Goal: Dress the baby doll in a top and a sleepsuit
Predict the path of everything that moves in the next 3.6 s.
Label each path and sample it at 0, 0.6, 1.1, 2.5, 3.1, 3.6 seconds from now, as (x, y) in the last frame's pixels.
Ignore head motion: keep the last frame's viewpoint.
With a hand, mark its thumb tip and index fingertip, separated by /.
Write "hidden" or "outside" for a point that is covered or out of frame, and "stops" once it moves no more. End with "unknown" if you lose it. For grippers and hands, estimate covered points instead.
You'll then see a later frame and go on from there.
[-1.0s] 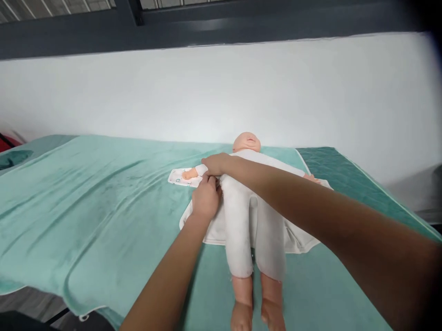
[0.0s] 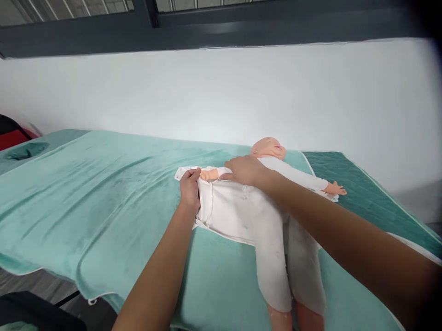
baby doll with white cloth body: (275, 202) (278, 206) (288, 201) (310, 200) (314, 205) (295, 203)
white printed baby top: (231, 207) (234, 205) (238, 202) (252, 174) (247, 175) (252, 188)
left hand: (203, 170)/(200, 174) (210, 175)/(208, 175) (221, 177)/(219, 181) (264, 203)/(255, 182) (272, 198)/(268, 181) (243, 162)/(239, 158)
right hand: (222, 176)/(232, 174) (230, 161)/(231, 159) (301, 173)/(299, 176) (281, 182)/(274, 168) (282, 184)/(273, 169) unknown

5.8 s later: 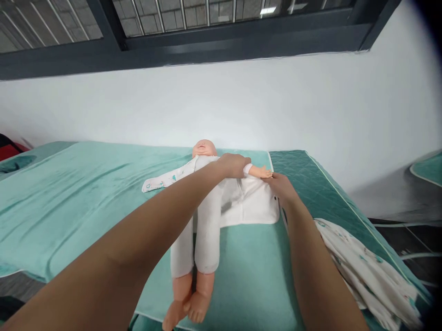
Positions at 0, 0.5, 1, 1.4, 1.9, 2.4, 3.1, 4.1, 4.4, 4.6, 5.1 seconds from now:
white printed baby top: (242, 198) (244, 192) (222, 180) (215, 178) (210, 185) (209, 182) (207, 183) stops
left hand: (242, 176)/(245, 171) (236, 182)/(235, 181) (231, 155)/(226, 160) (219, 157)/(223, 152) (203, 152)/(204, 151) (181, 201)/(181, 196) (163, 225)/(163, 225) (170, 227)/(168, 226) (169, 227)/(167, 224) (165, 225)/(162, 223) (166, 229)/(167, 222)
right hand: (258, 178)/(260, 181) (274, 158)/(256, 165) (224, 190)/(219, 172) (221, 196)/(212, 178) (223, 186)/(219, 183) (205, 212)/(206, 195) (205, 207)/(203, 211) (199, 215)/(195, 202) (200, 210)/(194, 213) (200, 213)/(194, 218) (200, 214)/(196, 220)

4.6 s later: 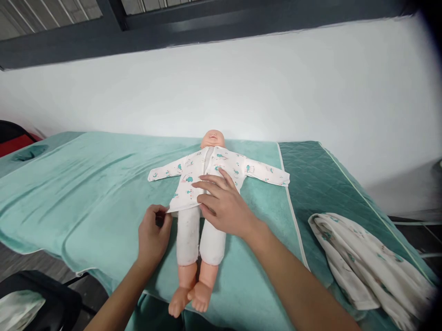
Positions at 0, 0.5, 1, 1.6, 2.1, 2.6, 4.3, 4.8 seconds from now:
baby doll with white cloth body: (204, 196) (204, 196) (204, 196) (213, 190) (224, 183) stops
white printed baby top: (209, 171) (209, 171) (211, 178) (217, 174) (227, 168) stops
left hand: (170, 213)/(167, 212) (170, 217)/(171, 210) (180, 178)/(189, 180) (196, 167)/(204, 166) (202, 161)/(210, 162) (178, 158)/(180, 158) (163, 156)/(164, 153) (166, 162)/(163, 154)
right hand: (205, 203)/(199, 208) (205, 204)/(200, 209) (234, 173)/(233, 176) (239, 167)/(243, 180) (252, 161)/(251, 166) (283, 165)/(286, 164) unknown

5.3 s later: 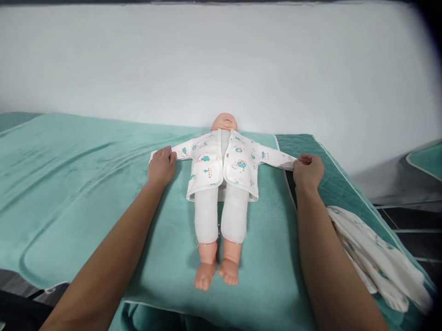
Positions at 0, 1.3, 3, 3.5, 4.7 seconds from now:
left hand: (174, 153)/(172, 147) (174, 154)/(171, 147) (172, 153)/(167, 147) (186, 200)/(183, 188) (195, 172)/(197, 179)
right hand: (295, 163)/(300, 157) (288, 160)/(299, 149) (270, 155)/(273, 147) (251, 199)/(255, 187) (242, 189)/(242, 183)

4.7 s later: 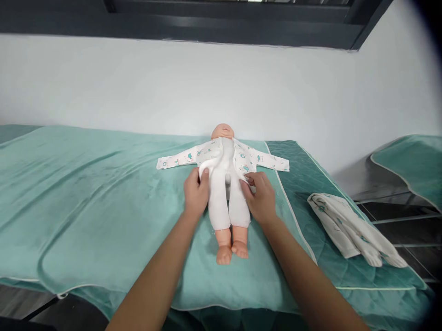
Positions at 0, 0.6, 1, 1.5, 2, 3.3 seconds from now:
white printed sleepsuit trousers: (351, 228) (351, 228) (344, 224) (344, 255) (305, 299) hidden
left hand: (206, 171)/(207, 177) (181, 185)/(176, 183) (210, 212)/(213, 207) (233, 252)/(249, 247) (236, 289)/(244, 229) unknown
right hand: (245, 182)/(244, 178) (291, 198)/(288, 200) (356, 247)/(355, 217) (351, 236)/(342, 223) unknown

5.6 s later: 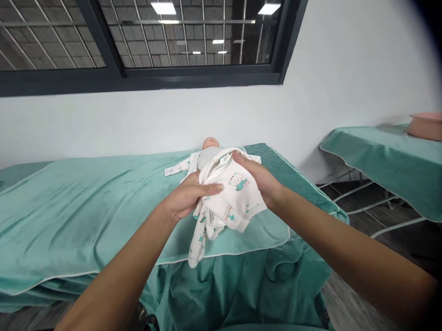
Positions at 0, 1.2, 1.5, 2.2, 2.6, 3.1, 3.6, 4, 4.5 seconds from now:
white printed sleepsuit trousers: (224, 198) (223, 221) (223, 221) (220, 212) (220, 203) (218, 203) (216, 200) (214, 200) (216, 195)
left hand: (220, 183)/(227, 172) (230, 202)/(228, 205) (234, 202)/(233, 204) (223, 190)/(225, 187) (218, 179)/(221, 176) (218, 178)/(214, 179) (219, 181)/(216, 183) (215, 170)/(214, 174) (213, 177)/(214, 178)

